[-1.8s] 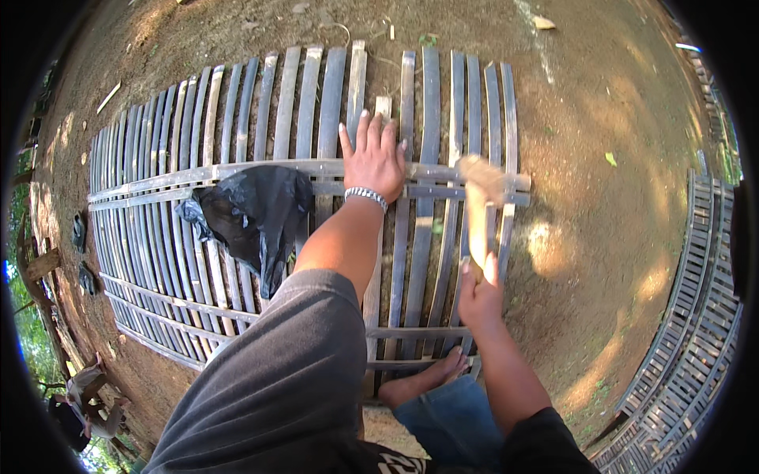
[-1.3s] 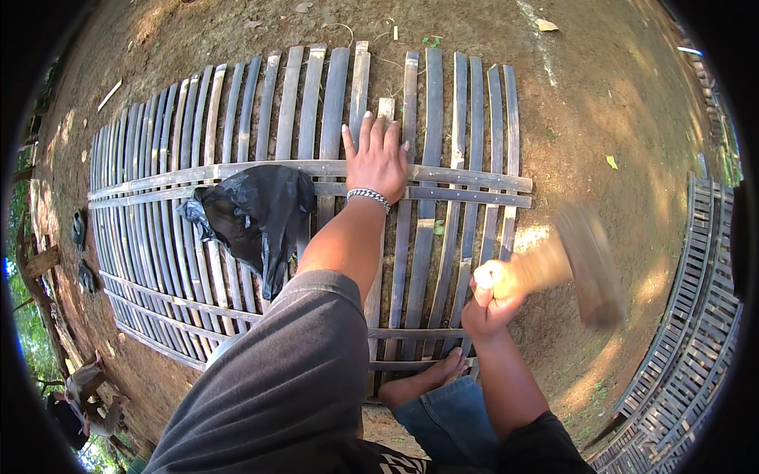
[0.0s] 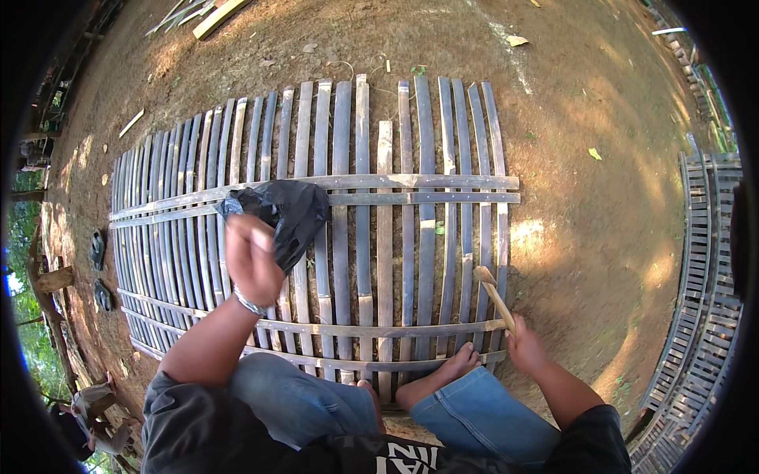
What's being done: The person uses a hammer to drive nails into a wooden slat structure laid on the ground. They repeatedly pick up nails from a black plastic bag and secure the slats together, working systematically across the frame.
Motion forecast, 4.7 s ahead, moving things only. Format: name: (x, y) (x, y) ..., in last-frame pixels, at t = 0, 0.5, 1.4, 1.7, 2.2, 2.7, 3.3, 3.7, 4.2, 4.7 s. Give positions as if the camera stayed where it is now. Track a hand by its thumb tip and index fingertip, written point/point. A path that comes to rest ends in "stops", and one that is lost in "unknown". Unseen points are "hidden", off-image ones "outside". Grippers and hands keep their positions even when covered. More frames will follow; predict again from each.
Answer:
hatchet with wooden handle: (496, 297) (495, 290) (497, 288) (487, 273) (430, 203) (474, 226) (466, 229) (476, 226) (467, 241) (448, 240)
small metal nail: hidden hidden hidden hidden hidden (331, 244) (422, 285) (444, 262) (404, 199) (409, 197)
left hand: (279, 231)/(280, 237) (287, 237)/(286, 230) (276, 226)/(276, 216) (277, 228)/(273, 214) (276, 226)/(272, 219) (314, 248)/(312, 244) (420, 291)/(418, 285) (436, 265)/(440, 262) (402, 203)/(397, 200) (405, 199)/(403, 198)
right hand: (510, 336)/(514, 315) (511, 328)/(515, 308) (511, 327)/(516, 309) (496, 314)/(503, 294) (449, 246)/(453, 222) (448, 280)/(458, 270) (430, 285)/(445, 273) (446, 266)/(453, 254) (439, 288)/(451, 272) (435, 295)/(442, 284)

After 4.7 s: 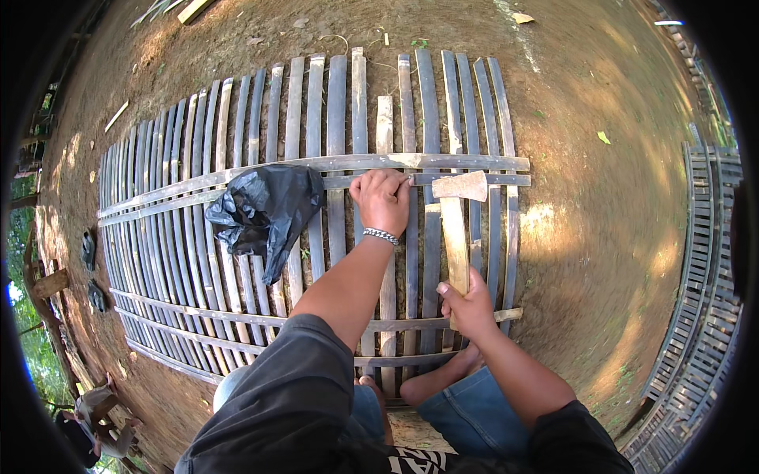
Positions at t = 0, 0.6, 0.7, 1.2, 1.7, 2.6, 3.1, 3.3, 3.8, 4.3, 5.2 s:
hatchet with wooden handle: (454, 225) (444, 201) (456, 194) (439, 204) (461, 203) (450, 198) (467, 186) (468, 196) (454, 208) (467, 208) (500, 269)
left hand: (406, 181)/(404, 180) (408, 184)/(408, 183) (408, 185)/(407, 184) (408, 185)/(407, 184) (409, 185)/(409, 184) (388, 143)/(375, 119) (387, 143)/(377, 122) (387, 140)/(377, 118) (390, 142)/(379, 121) (389, 135)/(378, 114) (341, 196)/(342, 181)
right hand: (441, 286)/(447, 273) (465, 253)/(472, 225) (464, 244)/(474, 215) (465, 254)/(471, 231) (468, 249)/(477, 222) (470, 245)/(478, 220) (477, 238)/(488, 211) (470, 244)/(478, 217) (469, 250)/(475, 227) (474, 256)/(486, 231) (510, 308)/(515, 289)

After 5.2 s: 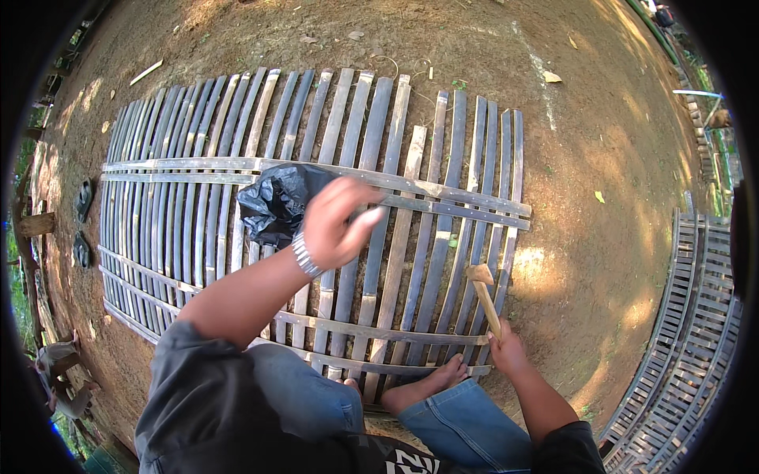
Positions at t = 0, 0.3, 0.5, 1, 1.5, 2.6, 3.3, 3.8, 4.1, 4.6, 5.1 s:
hatchet with wooden handle: (485, 297) (477, 292) (477, 287) (479, 284) (482, 284) (447, 283) (448, 285) (447, 289) (446, 289) (466, 235) (466, 242)
small metal nail: hidden hidden hidden hidden (394, 248) (399, 230) hidden hidden hidden hidden hidden
small metal nail: hidden hidden hidden hidden hidden hidden hidden hidden hidden (415, 287) (419, 306)
left hand: (375, 211)/(378, 198) (288, 234)/(293, 231) (292, 212)/(290, 213) (297, 211)/(289, 208) (383, 250)/(390, 244) (404, 232)/(397, 224) (277, 193)/(277, 192) (278, 191)/(279, 186) (268, 209)/(266, 214) (407, 287)/(403, 292) (419, 310)/(416, 299)
right hand: (490, 334)/(497, 317) (480, 332)/(487, 318) (483, 329)/(490, 314) (484, 329)/(492, 319) (488, 330)/(495, 317) (452, 333)/(456, 322) (449, 337)/(456, 323) (449, 340)/(457, 325) (448, 341)/(455, 327) (419, 299)/(433, 282) (425, 303)/(439, 292)

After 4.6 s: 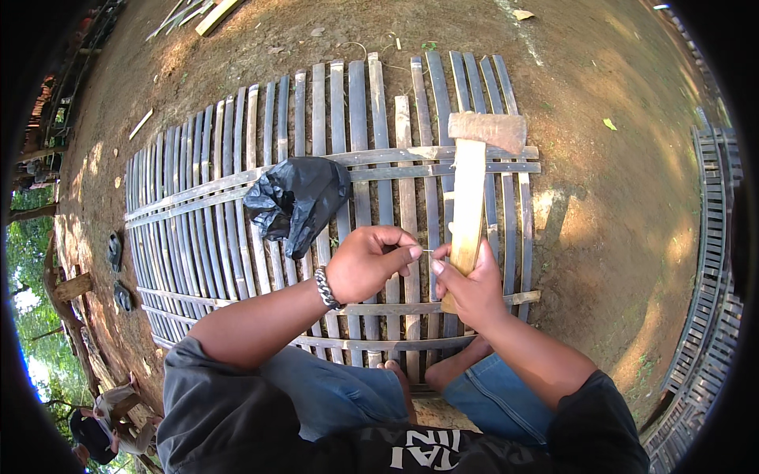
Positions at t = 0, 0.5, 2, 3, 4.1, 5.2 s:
hatchet with wooden handle: (470, 187) (474, 196) (439, 189) (437, 189) (446, 188) (465, 190)
small metal nail: (427, 251) (439, 271) (412, 177) (411, 177) hidden hidden
left hand: (418, 252)/(417, 259) (440, 275)/(436, 265) (410, 180)/(406, 176) (412, 181)/(408, 176) (375, 143)/(368, 130) unknown
right hand: (435, 263)/(447, 243) (444, 267)/(458, 253) (467, 230)/(467, 205) (468, 231)/(465, 206) (467, 238)/(472, 211) (468, 236)/(473, 214)

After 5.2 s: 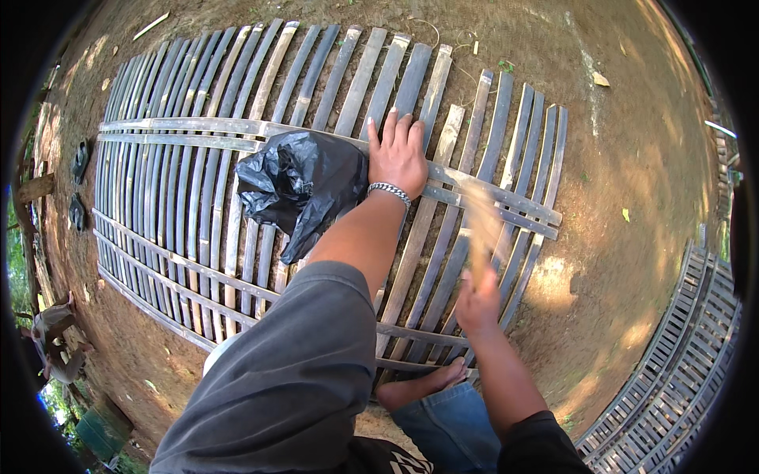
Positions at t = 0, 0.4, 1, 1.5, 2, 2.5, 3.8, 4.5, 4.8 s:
hatchet with wooden handle: (479, 229) (476, 233) (500, 234) (469, 257) (463, 262) (465, 262) (456, 256) (464, 244) (447, 238)
black plastic bag: (301, 186) (301, 186) (301, 186) (301, 186) (301, 186) (311, 178) (298, 173) (200, 206) (200, 206)
small metal nail: hidden hidden hidden hidden hidden hidden hidden (349, 205) (387, 183)
right hand: (465, 275)/(477, 256) (460, 275)/(477, 251) (467, 274)/(479, 251) (468, 302)/(481, 280) (460, 310)/(472, 294) (459, 312)/(472, 296) (450, 316)/(458, 297) (443, 294)/(452, 281) (428, 292)/(439, 276)

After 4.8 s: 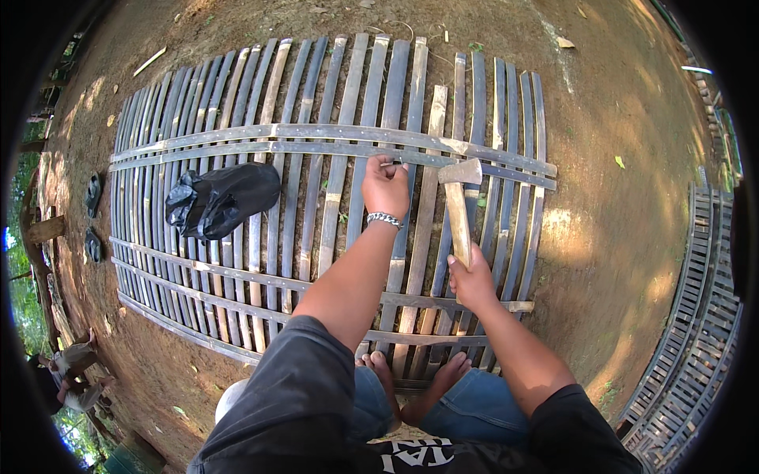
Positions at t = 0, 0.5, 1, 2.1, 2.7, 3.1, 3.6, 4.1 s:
hatchet with wooden handle: (458, 207) (466, 216) (454, 227) (443, 186) (458, 186) (449, 184) (456, 174) (461, 176)
small metal nail: (395, 164) (418, 182) (417, 157) stops
left hand: (403, 166)/(397, 162) (415, 185)/(415, 179) (415, 159)/(410, 157) (412, 165)/(410, 165) (412, 166)/(410, 166) (411, 166)/(409, 165) (411, 165)/(410, 163) (406, 160)/(404, 157)
right hand: (449, 260)/(456, 246) (454, 268)/(460, 255) (445, 278)/(451, 264) (460, 230)/(464, 207) (463, 228)/(466, 203) (460, 227)/(465, 204) (464, 220)/(469, 193) (471, 228)/(477, 202)

